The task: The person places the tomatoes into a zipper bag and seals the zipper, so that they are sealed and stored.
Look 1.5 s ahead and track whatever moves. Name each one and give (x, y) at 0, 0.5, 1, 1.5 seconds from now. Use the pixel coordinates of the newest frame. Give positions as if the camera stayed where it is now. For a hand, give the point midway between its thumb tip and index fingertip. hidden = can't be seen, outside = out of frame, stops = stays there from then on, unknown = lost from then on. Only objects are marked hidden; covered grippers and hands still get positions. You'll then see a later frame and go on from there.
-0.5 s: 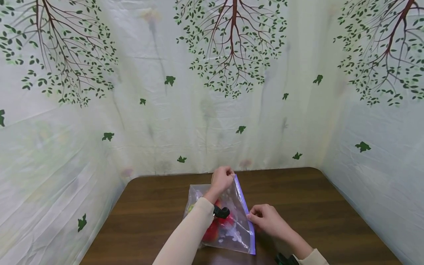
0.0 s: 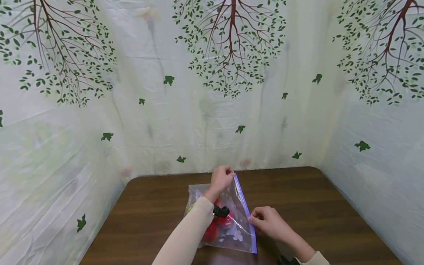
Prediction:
right hand: (243, 221) (246, 227) (249, 233) (251, 241)

